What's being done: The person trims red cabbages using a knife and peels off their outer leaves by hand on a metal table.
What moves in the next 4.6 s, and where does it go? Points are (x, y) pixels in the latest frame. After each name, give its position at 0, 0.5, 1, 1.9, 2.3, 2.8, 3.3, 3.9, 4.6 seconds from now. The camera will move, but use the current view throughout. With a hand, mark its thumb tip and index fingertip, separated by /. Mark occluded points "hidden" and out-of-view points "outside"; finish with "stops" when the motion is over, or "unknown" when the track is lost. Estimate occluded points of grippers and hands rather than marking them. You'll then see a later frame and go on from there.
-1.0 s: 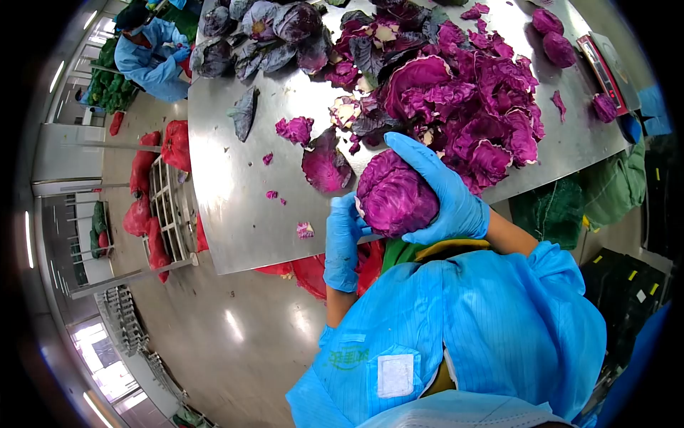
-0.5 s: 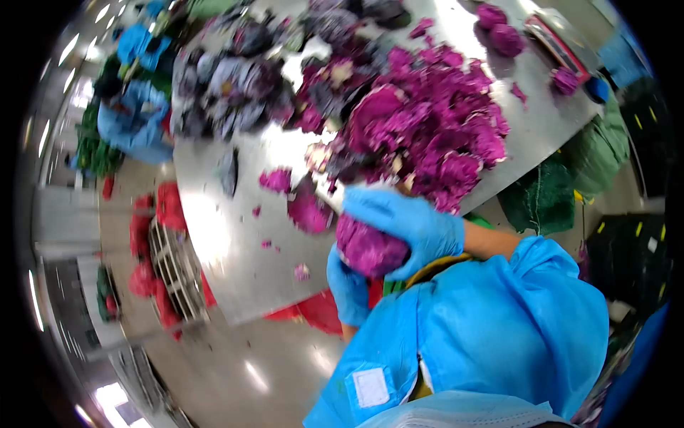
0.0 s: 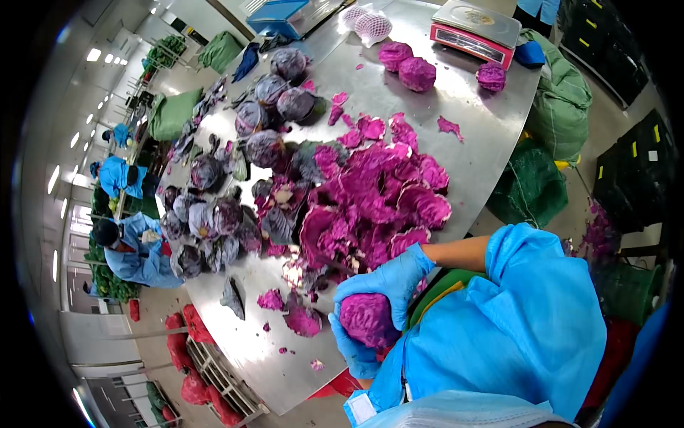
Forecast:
peeled red cabbage: (369, 319) (443, 30) (401, 25) (405, 32) (405, 32) (405, 36) (380, 25) (351, 159) (340, 320)
left hand: (323, 317)/(342, 292) (406, 159)/(402, 161) (428, 122)/(412, 116) (429, 75)/(402, 67) (426, 62)/(412, 51) (417, 31)/(398, 21) (374, 10)/(372, 20) (326, 162)/(324, 159) (324, 345)/(339, 301)
right hand: (398, 326)/(331, 292) (458, 25)/(441, 23) (393, 28)/(415, 13) (433, 123)/(424, 106) (439, 106)/(434, 103) (445, 107)/(440, 102) (444, 103)/(442, 100) (379, 115)/(356, 143) (370, 268)/(353, 256)

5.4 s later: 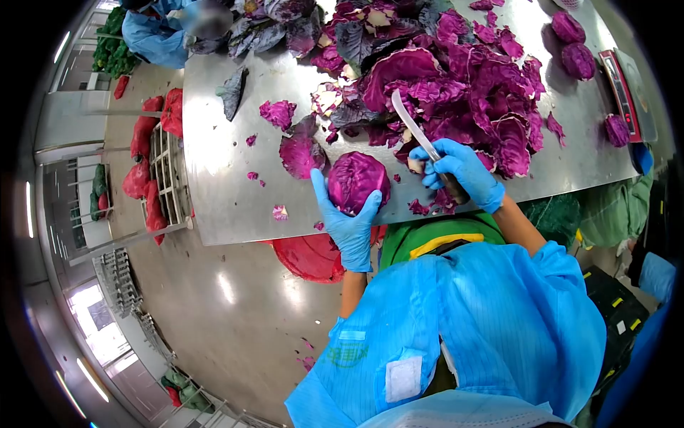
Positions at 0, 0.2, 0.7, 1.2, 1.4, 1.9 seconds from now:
peeled red cabbage: (358, 183) (389, 180) (404, 169) (415, 177) stops
curved knife: (424, 142) (424, 142) (450, 145) (432, 177) (431, 174) (423, 171)
left hand: (381, 193)/(317, 173) (406, 214)/(356, 152) (406, 185)/(371, 140) (438, 197)/(386, 149) stops
right hand: (430, 164)/(418, 153) (431, 164)/(419, 160) (450, 174)/(446, 174) (448, 201)/(453, 199) (444, 197)/(451, 197) (442, 200)/(448, 195)

